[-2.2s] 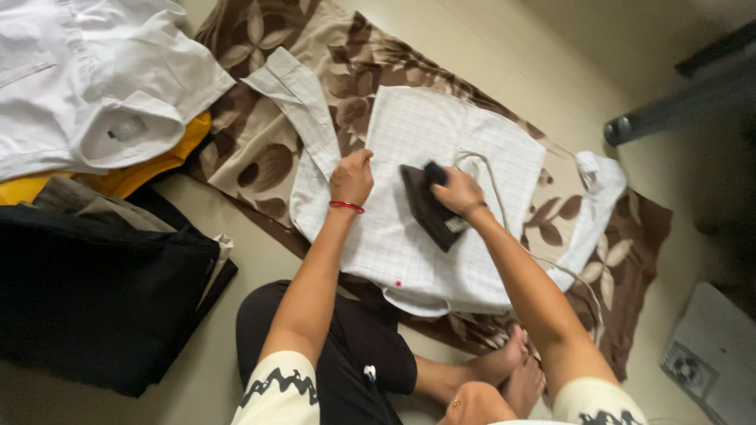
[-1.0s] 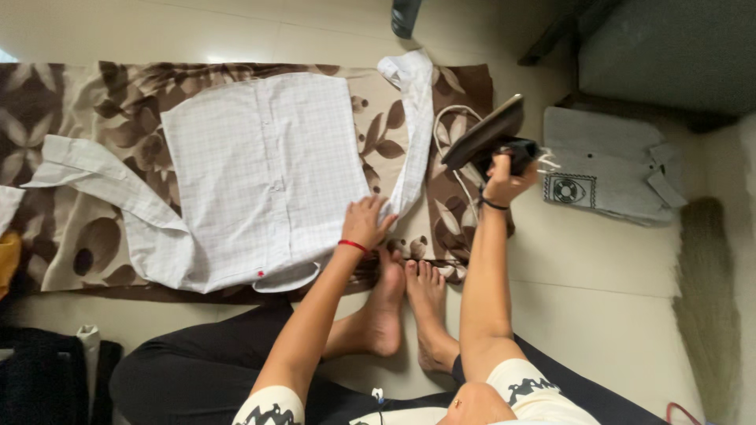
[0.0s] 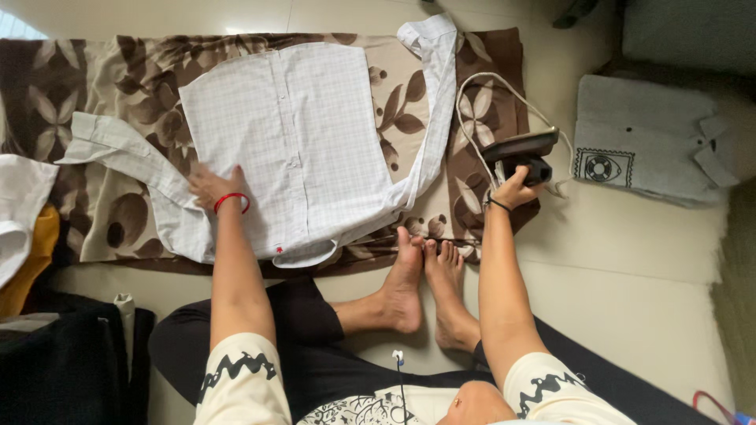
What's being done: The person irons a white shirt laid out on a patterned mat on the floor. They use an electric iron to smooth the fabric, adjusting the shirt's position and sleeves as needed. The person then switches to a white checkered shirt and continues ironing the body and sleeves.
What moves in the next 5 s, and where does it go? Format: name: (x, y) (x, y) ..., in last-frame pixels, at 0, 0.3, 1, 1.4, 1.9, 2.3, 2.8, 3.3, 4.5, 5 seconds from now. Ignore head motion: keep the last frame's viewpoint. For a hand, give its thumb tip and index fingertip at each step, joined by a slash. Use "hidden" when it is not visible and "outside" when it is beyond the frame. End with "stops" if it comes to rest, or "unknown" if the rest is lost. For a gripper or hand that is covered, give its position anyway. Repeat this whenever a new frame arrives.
white checkered shirt: (289, 153) (300, 150) (205, 157) (200, 156) (194, 166) (195, 165) (198, 168) (196, 170) (194, 188) (179, 181)
left hand: (237, 170)/(200, 166) (224, 163)/(211, 164) (280, 169)/(283, 152) (283, 188)/(285, 188) (267, 235)/(268, 220) (274, 246)/(275, 206) (275, 257)/(274, 212) (269, 236)/(267, 204) (272, 242)/(264, 208) (237, 195)/(245, 179)
right hand: (527, 164)/(530, 166) (523, 171)/(533, 175) (419, 184)/(422, 180) (412, 190)/(412, 185) (407, 159)/(412, 154) (405, 96)/(410, 108) (449, 160)/(458, 165) (429, 124)/(424, 114) (391, 156)/(399, 131) (492, 193)/(510, 193)

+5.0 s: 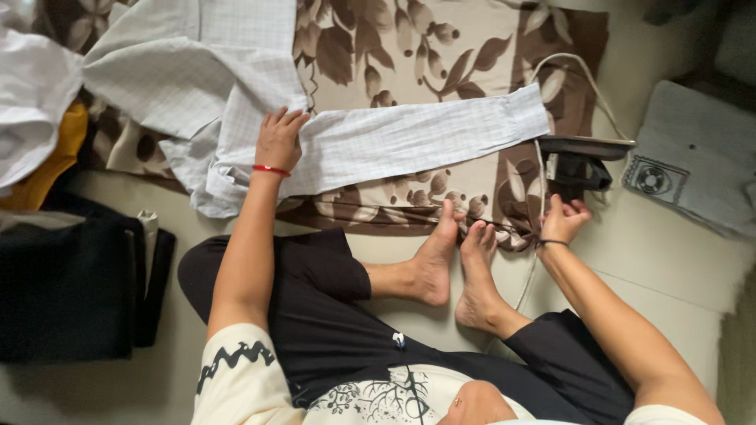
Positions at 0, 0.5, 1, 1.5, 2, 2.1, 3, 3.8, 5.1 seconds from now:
black electric iron: (580, 159) (594, 118) (436, 135) (440, 138) (424, 134) (413, 133) (350, 130) (445, 154) (422, 155)
left hand: (295, 131)/(308, 116) (321, 116)/(321, 109) (319, 131)/(319, 113) (328, 129)/(315, 117) (313, 126)/(315, 115) (313, 129)/(314, 116) (296, 147)/(291, 136) (264, 198)/(266, 195) (283, 179)/(286, 186)
right hand: (556, 193)/(573, 197) (602, 111)/(604, 119) (420, 141)/(441, 129) (416, 129)/(447, 129) (397, 129)/(428, 128) (386, 128)/(416, 125) (314, 133)/(337, 122) (429, 172)/(445, 152) (409, 182)/(426, 160)

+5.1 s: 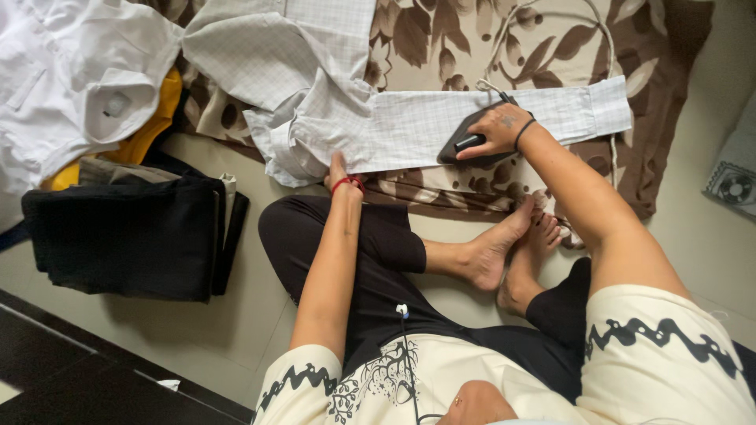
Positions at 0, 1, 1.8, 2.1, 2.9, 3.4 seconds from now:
black electric iron: (478, 136) (393, 143) (384, 129) (388, 147) (402, 99) (391, 131)
white checkered shirt: (317, 85) (318, 90) (321, 79) (319, 81) (326, 67) (324, 57)
left hand: (341, 155)/(343, 161) (336, 154)/(335, 149) (320, 150)/(327, 149) (323, 164)/(314, 160) (330, 89)/(331, 87) (330, 89)/(332, 87)
right hand: (463, 159)/(483, 139) (379, 182)/(397, 153) (367, 161)/(386, 135) (364, 183)/(384, 155) (386, 128)/(406, 104) (374, 172)/(389, 140)

